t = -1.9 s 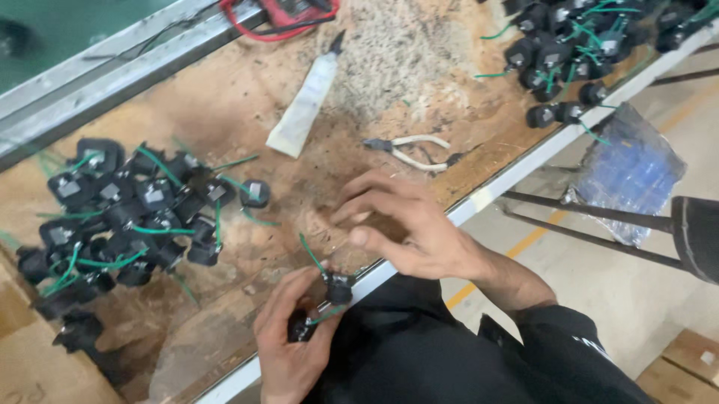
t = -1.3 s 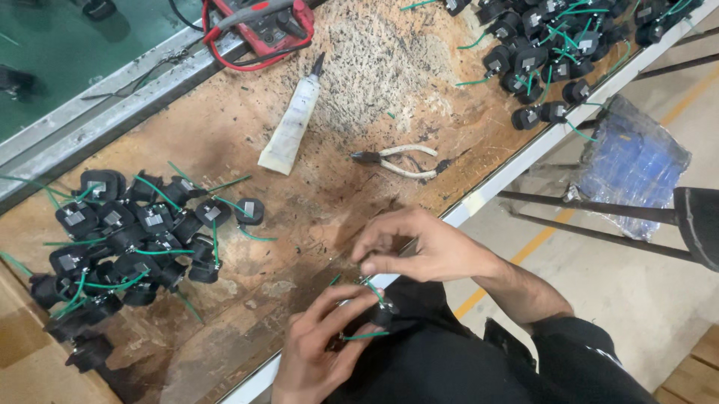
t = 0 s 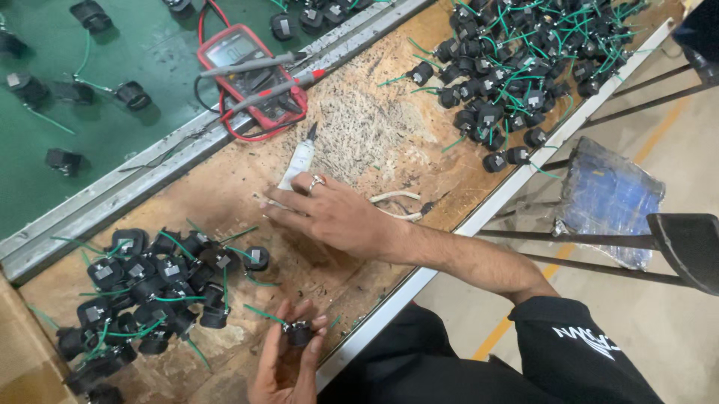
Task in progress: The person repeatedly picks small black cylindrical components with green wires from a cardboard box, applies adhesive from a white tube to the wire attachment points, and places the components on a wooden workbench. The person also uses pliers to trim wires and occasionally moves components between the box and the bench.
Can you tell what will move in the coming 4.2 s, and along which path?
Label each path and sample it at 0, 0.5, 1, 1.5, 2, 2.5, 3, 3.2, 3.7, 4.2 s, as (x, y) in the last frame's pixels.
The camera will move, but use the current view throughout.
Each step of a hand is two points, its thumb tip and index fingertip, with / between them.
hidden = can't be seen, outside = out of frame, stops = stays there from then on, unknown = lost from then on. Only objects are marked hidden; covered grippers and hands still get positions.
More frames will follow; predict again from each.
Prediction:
white adhesive tube: (298, 166) (337, 167) (421, 226) (405, 272) (399, 275) (366, 291) (345, 151) (353, 159) stops
black component with green wire: (299, 333) (279, 336) (275, 304) (273, 302) (271, 303) (262, 319) (295, 310) (326, 308) hidden hidden
black component with green wire: (256, 258) (256, 258) (256, 258) (256, 258) (256, 258) (256, 258) (256, 258) (256, 258) (256, 258) (271, 276)
left hand: (315, 340)/(285, 307) (299, 338)/(259, 311) (297, 309)/(253, 296) (297, 306)/(246, 299) (297, 308)/(247, 304) (290, 321)/(236, 327) (314, 316)/(277, 303) (340, 317)/(317, 295) (274, 340)/(247, 326) (223, 337)/(112, 338)
right hand: (301, 227)/(262, 202) (356, 190)/(329, 170) (423, 248)/(436, 215) (403, 290)/(419, 256) (398, 293)/(411, 260) (380, 306)/(381, 279) (353, 180)/(348, 151) (344, 268)/(323, 250) (402, 187)/(401, 173) (291, 284)/(262, 264)

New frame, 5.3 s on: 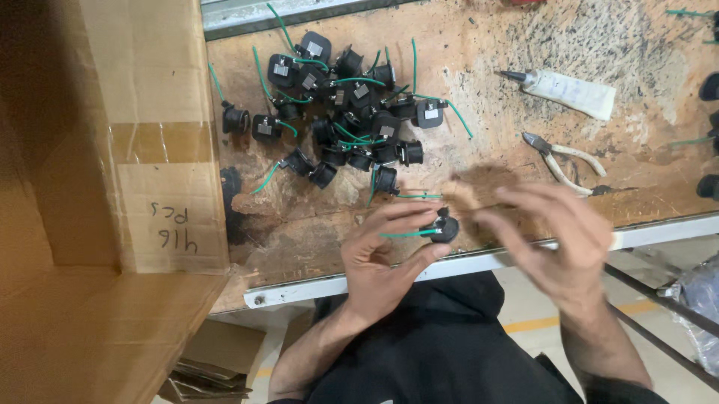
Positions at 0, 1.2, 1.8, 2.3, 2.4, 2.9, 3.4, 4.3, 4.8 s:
white-handled cutting pliers: (559, 159) (449, 259) (452, 261) (454, 262) (453, 262) (459, 262) (479, 241) (528, 191) (528, 191)
black component with green wire: (445, 229) (424, 212) (429, 213) (430, 212) (430, 212) (433, 213) (439, 208) (442, 232) (428, 238)
left hand: (444, 249)/(435, 220) (422, 234)/(420, 215) (425, 236)/(426, 220) (428, 235)/(430, 223) (427, 235)/(429, 223) (430, 237)/(431, 224) (437, 228)/(436, 214) (420, 231)/(440, 210) (420, 230)/(416, 220)
right hand: (487, 216)/(506, 189) (473, 243)/(461, 286) (474, 242)/(488, 284) (473, 242)/(494, 280) (474, 244)/(495, 280) (478, 242)/(498, 281) (438, 359)/(451, 360) (457, 252)/(454, 199) (423, 262)/(423, 209)

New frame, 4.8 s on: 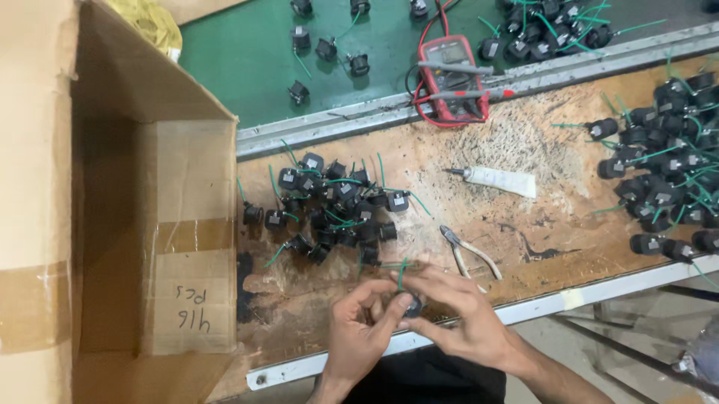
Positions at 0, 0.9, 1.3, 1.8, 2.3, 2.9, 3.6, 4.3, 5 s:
black component with green wire: (409, 304) hidden hidden (445, 297) (442, 283) (435, 285) (449, 287) (444, 302) (467, 259)
black component with green wire: (385, 231) (393, 238) (396, 241) (409, 289) (402, 290) (396, 287) (400, 289) (408, 306) (455, 253)
left hand: (402, 299)/(399, 291) (368, 289)/(376, 290) (369, 290)/(375, 291) (411, 307)/(397, 277) (402, 305)/(388, 277) (395, 302)/(380, 271) (401, 304)/(384, 270) (372, 288)/(373, 286) (374, 290)/(375, 290)
right hand: (405, 325)/(398, 276) (402, 266)/(397, 222) (400, 259)/(398, 232) (423, 293)/(406, 285) (427, 298)/(419, 259) (428, 303)/(416, 264) (411, 307)/(410, 272) (408, 326)/(401, 293) (426, 267)/(432, 253)

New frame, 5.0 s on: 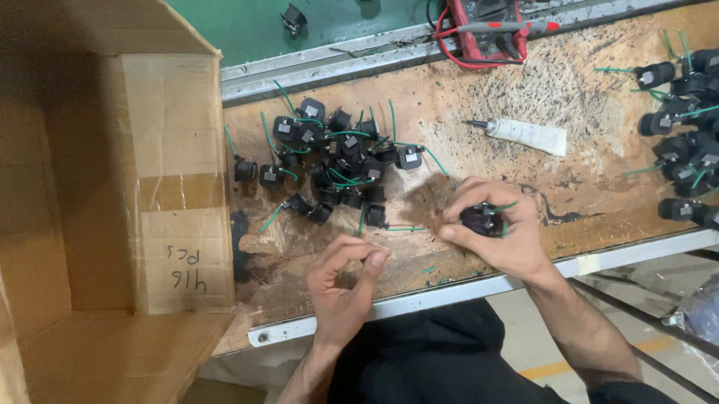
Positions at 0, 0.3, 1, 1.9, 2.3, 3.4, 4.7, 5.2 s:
black component with green wire: (486, 223) (474, 188) (471, 259) (465, 267) (463, 266) (472, 260) (460, 260) hidden
black component with green wire: (475, 218) (471, 228) (461, 252) (440, 263) (440, 260) (448, 250) (447, 257) (454, 255)
black component with green wire: (409, 157) (409, 157) (385, 266) (411, 268) (408, 268) (419, 255) (421, 258) (436, 267)
left hand: (381, 254)/(383, 253) (389, 258)/(388, 256) (401, 262)/(402, 248) (425, 287)/(410, 241) (419, 286)/(404, 251) (425, 273)/(405, 233) (409, 268)/(400, 245) (389, 229)/(385, 192)
right hand: (439, 231)/(448, 216) (442, 177)/(445, 159) (421, 262)/(422, 240) (421, 273)/(402, 249) (423, 281)/(409, 253) (435, 263)/(426, 243) (425, 275)/(415, 247) (453, 287)/(435, 253)

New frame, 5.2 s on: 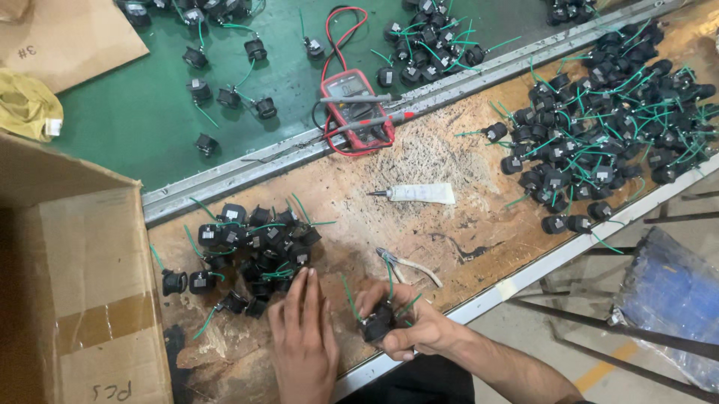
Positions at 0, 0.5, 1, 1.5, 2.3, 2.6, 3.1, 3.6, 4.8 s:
black component with green wire: (384, 313) (385, 308) (386, 296) (394, 325) (395, 335) (389, 325) (391, 317) (396, 316) (460, 291)
black component with green wire: (374, 329) (391, 332) (395, 314) hidden hidden hidden hidden hidden hidden
black component with green wire: hidden (318, 304) (336, 318) (366, 305) (377, 308) (371, 300) (377, 293) (376, 292) (434, 251)
black component with green wire: hidden hidden (305, 266) (305, 266) (305, 266) (308, 266) (331, 302) (363, 305) (446, 274)
left hand: (326, 304)/(312, 270) (326, 316)/(314, 295) (329, 315)/(332, 302) (359, 328)/(341, 305) (340, 308)/(319, 285) (310, 275)/(303, 250) (349, 306)/(318, 282) (433, 386)/(396, 363) outside
right hand: (389, 344)/(369, 316) (413, 361)/(374, 309) (387, 326)/(388, 314) (383, 314)/(368, 296) (393, 295)/(366, 318) (390, 296)/(358, 303) (397, 286)/(359, 295) (387, 282)/(358, 287) (471, 255)/(440, 258)

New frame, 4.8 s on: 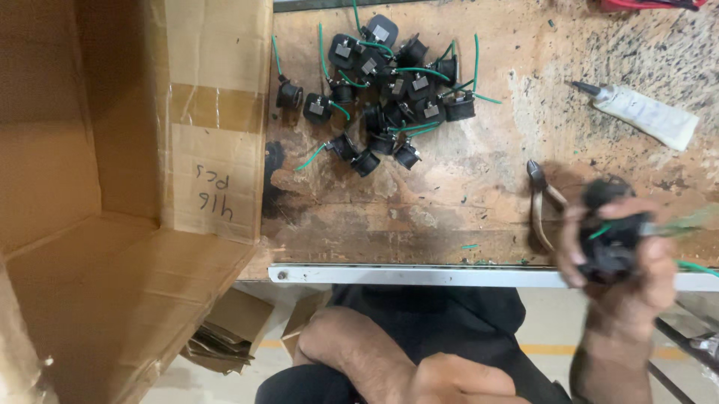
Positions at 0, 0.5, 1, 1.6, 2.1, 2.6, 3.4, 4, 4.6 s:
white adhesive tube: (643, 114) (643, 114) (643, 114) (643, 114) (643, 114) (611, 222) (548, 264) (541, 270) (634, 234)
black component with green wire: (407, 156) (406, 157) (425, 188) (468, 229) (450, 224) (452, 219) (449, 220) (447, 217) (442, 213)
left hand: (488, 384)/(493, 400) (426, 192)/(406, 167) (428, 205)/(416, 182) (462, 256)/(458, 226) (450, 245)/(439, 215) (452, 241)/(438, 211) (449, 244)/(434, 212) (446, 238)/(431, 213) (434, 235)/(428, 199)

